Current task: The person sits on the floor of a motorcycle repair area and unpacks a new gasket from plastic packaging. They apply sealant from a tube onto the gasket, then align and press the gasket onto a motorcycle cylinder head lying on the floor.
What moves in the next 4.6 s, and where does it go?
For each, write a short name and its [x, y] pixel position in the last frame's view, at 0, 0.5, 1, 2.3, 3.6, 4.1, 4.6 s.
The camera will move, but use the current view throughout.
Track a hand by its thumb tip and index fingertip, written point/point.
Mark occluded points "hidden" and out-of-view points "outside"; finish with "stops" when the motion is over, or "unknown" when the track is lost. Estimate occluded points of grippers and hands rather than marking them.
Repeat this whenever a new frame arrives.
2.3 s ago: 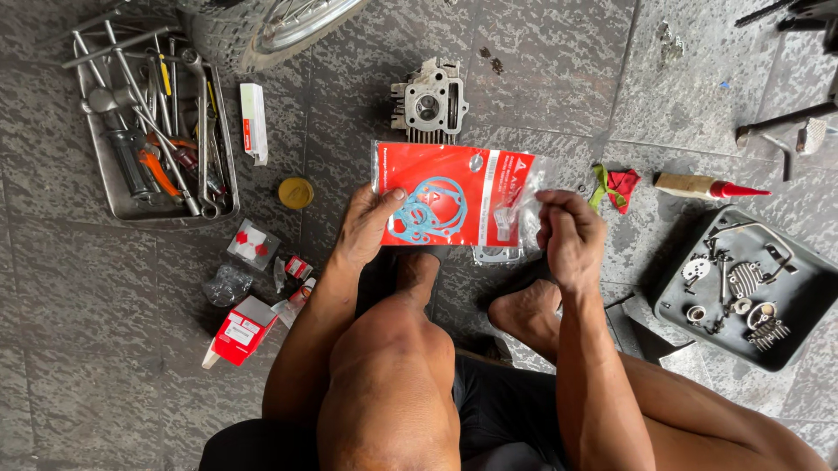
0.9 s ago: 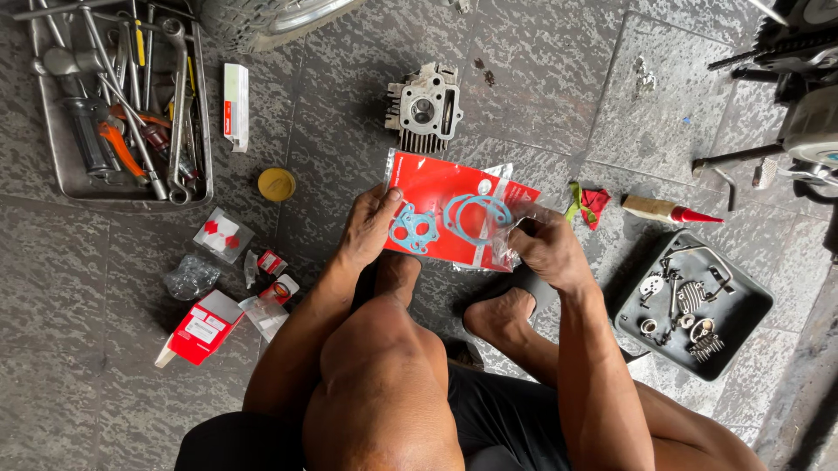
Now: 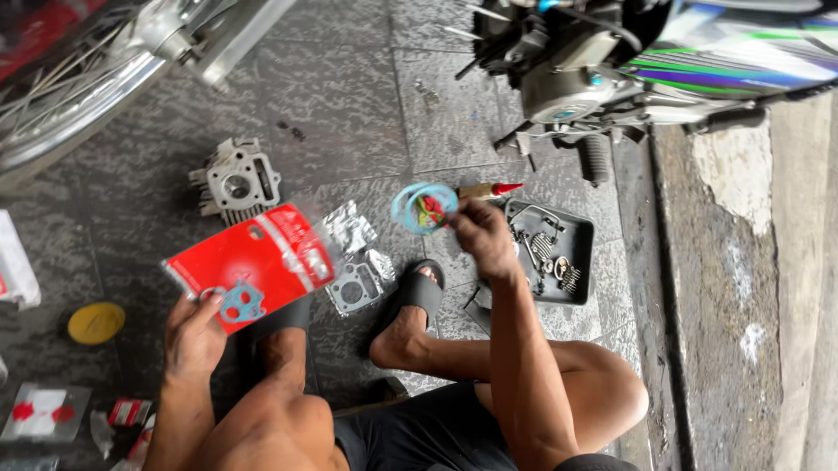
red gasket kit packet: [251, 268] [214, 289] [186, 298] [95, 255] stops
bunch of blue ring gaskets: [424, 207] [519, 134] hidden [520, 144] stops
long white carton: [13, 262] [13, 262] [13, 262] [13, 262] [17, 259] [105, 331] [62, 253]
left hand: [218, 297]/[219, 272] [188, 319]/[186, 292] [157, 335]/[141, 315] [121, 331]/[94, 339] [27, 278]/outside [92, 349]/[80, 342] [62, 271]/outside
right hand: [453, 217]/[451, 218] [529, 147]/[532, 146] [529, 172]/[527, 175] [427, 225]/[423, 224] [407, 242]/[400, 244] [378, 246]/[374, 246] [402, 242]/[379, 255]

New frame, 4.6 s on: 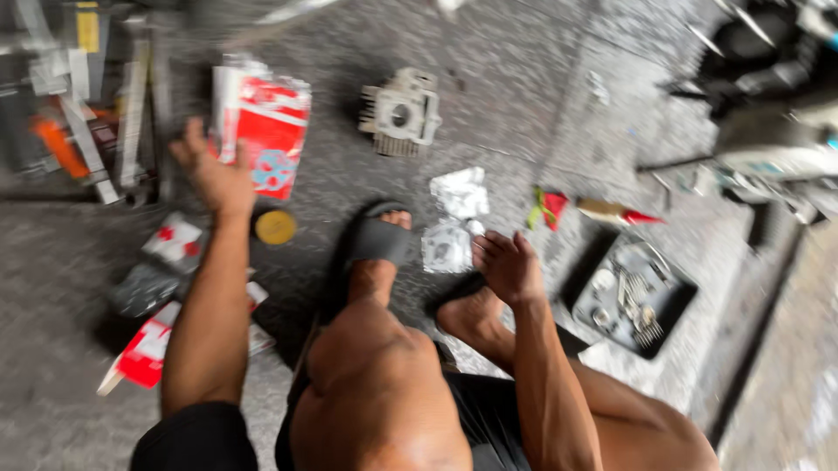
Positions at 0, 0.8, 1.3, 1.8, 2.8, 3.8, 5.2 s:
clear plastic bag of O-rings: [460, 192] [460, 192] [460, 192] [460, 192] [464, 193] [489, 201] [490, 214]
left hand: [236, 138]/[193, 107] [411, 219]/[414, 209] [432, 205]/[441, 184] [429, 194]/[425, 159] [448, 200]/[443, 193] [491, 194]/[489, 200] [492, 201]/[498, 211]
right hand: [515, 231]/[488, 234] [629, 247]/[613, 241] [483, 236]/[484, 231] [463, 237]/[464, 227] [483, 236]/[486, 233] [504, 231]/[506, 232] [529, 246]/[514, 253]

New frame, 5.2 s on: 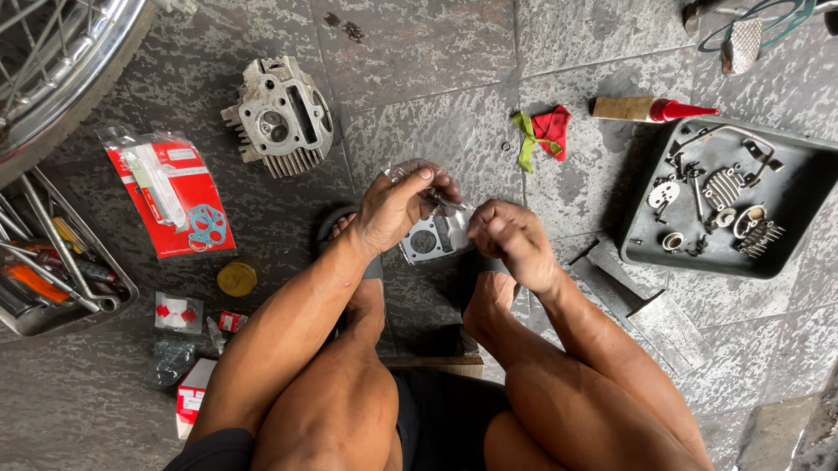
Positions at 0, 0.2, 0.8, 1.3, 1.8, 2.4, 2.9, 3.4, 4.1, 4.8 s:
clear plastic bag of O-rings: [429, 191] [453, 198] [456, 181] [457, 180] [460, 190] [464, 218] [477, 232] [479, 234] [477, 238] [467, 245]
left hand: [428, 172]/[443, 180] [446, 184]/[466, 197] [453, 183]/[458, 200] [459, 185]/[461, 211] [456, 196]/[458, 211] [449, 219]/[462, 196] [450, 213]/[466, 200] [451, 215]/[468, 200] [455, 214]/[466, 202] [458, 213]/[467, 206]
right hand: [493, 216]/[481, 227] [501, 176]/[478, 202] [482, 221]/[481, 212] [470, 218]/[472, 209] [460, 247]/[470, 227] [471, 232]/[480, 228] [492, 229]/[500, 225] [496, 232]/[506, 228] [504, 219]/[499, 217] [533, 194]/[484, 223]

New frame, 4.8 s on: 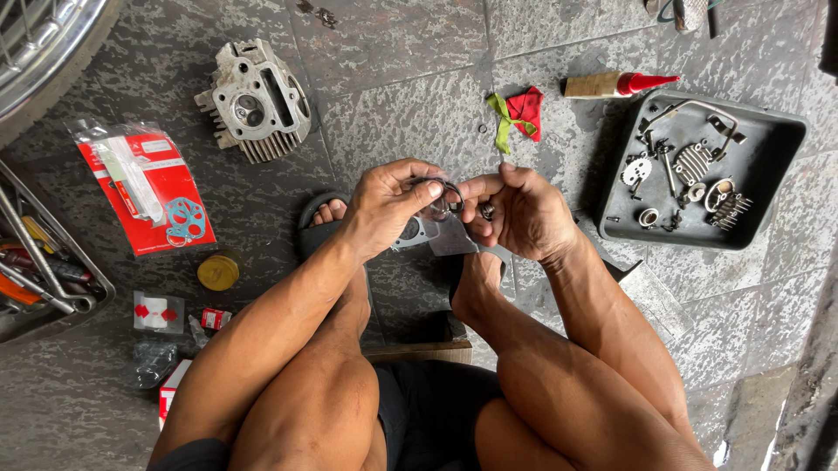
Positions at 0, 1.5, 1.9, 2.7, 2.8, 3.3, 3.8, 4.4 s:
clear plastic bag of O-rings: [446, 218] [443, 203] [444, 206] [446, 209] [445, 209] [451, 208] [451, 188] [453, 172]
large black rubber O-rings: [444, 198] [460, 182] [472, 169] [459, 178] [459, 176] [468, 170] [472, 165] [472, 174]
left hand: [436, 187]/[445, 180] [429, 180]/[437, 174] [433, 177]/[436, 172] [436, 181]/[439, 174] [436, 182]/[440, 175] [428, 176]/[442, 170] [424, 170]/[437, 165] [431, 176]/[432, 167]
right hand: [507, 161]/[462, 194] [464, 188]/[454, 186] [460, 194]/[458, 186] [452, 200]/[454, 202] [449, 201]/[453, 198] [462, 193]/[466, 193] [463, 183]/[469, 182] [476, 179]/[478, 180]

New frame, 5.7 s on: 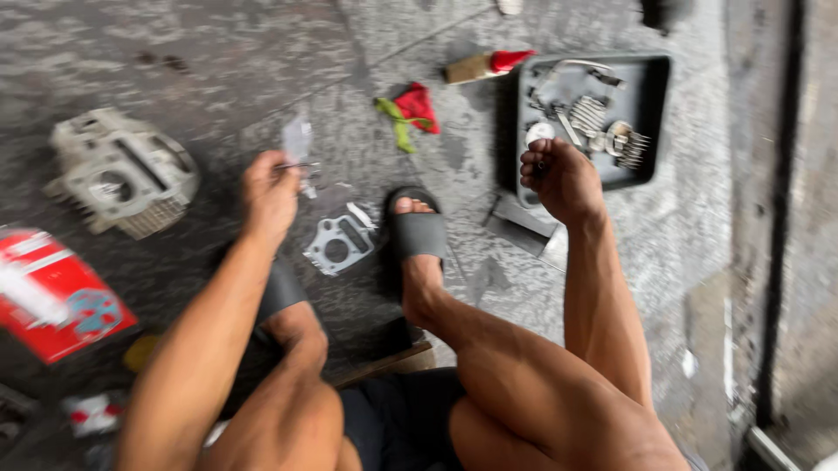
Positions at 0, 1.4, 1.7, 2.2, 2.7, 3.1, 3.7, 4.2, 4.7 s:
clear plastic bag of O-rings: [299, 150] [275, 141] stops
small black rubber seals: hidden [349, 212] [350, 219] [381, 274] [364, 264] [350, 252] [329, 234] hidden hidden
left hand: [299, 160]/[298, 151] [320, 179]/[373, 184] [325, 187]/[376, 190] [373, 278]/[389, 270] [357, 266]/[375, 246] [338, 249]/[355, 248] [312, 221]/[341, 224] [314, 224]/[328, 222] [312, 228]/[310, 215]
right hand: [554, 136]/[535, 147] [377, 212]/[366, 197] [362, 223]/[351, 204] [378, 283]/[372, 269] [360, 273]/[354, 254] [346, 258]/[341, 243] [345, 233]/[345, 230] [349, 229]/[349, 225] [352, 211]/[348, 205]

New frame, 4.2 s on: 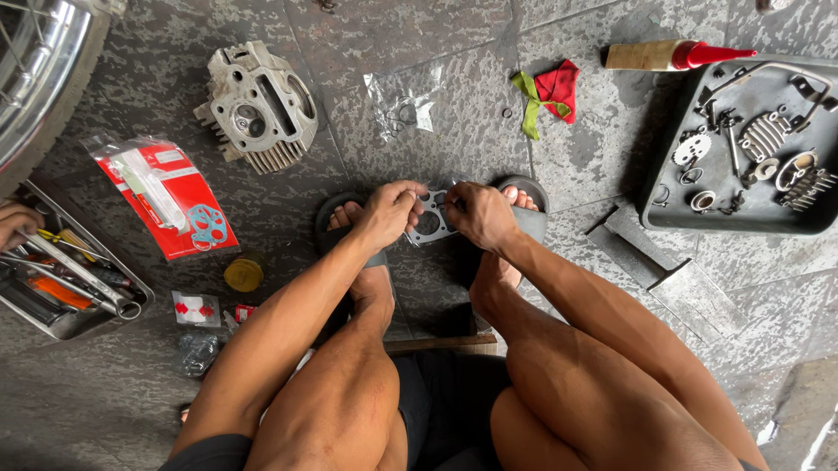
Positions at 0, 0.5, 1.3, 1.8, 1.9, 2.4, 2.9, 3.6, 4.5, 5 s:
clear plastic bag of O-rings: [402, 102] [402, 102] [415, 110] [414, 114] [412, 122] [410, 105] [411, 111] [401, 113] stops
grey head gasket in clear wrapper: [431, 218] [431, 218] [431, 218] [431, 218] [431, 218] [431, 218] [431, 218] [431, 218] [449, 221] outside
left hand: [415, 191]/[427, 192] [412, 196]/[413, 181] [421, 80]/[422, 92] [415, 84]/[418, 103] [415, 89]/[420, 104] [419, 104]/[423, 100] [405, 100]/[408, 88] [406, 211]/[400, 203] [420, 218]/[422, 190] outside/[403, 457]
right hand: [449, 207]/[449, 202] [456, 188]/[453, 180] [432, 145]/[430, 109] [431, 138]/[430, 96] [432, 138]/[427, 105] [444, 139]/[444, 115] [439, 208]/[435, 185] [437, 196]/[436, 188] [471, 188]/[468, 184] outside

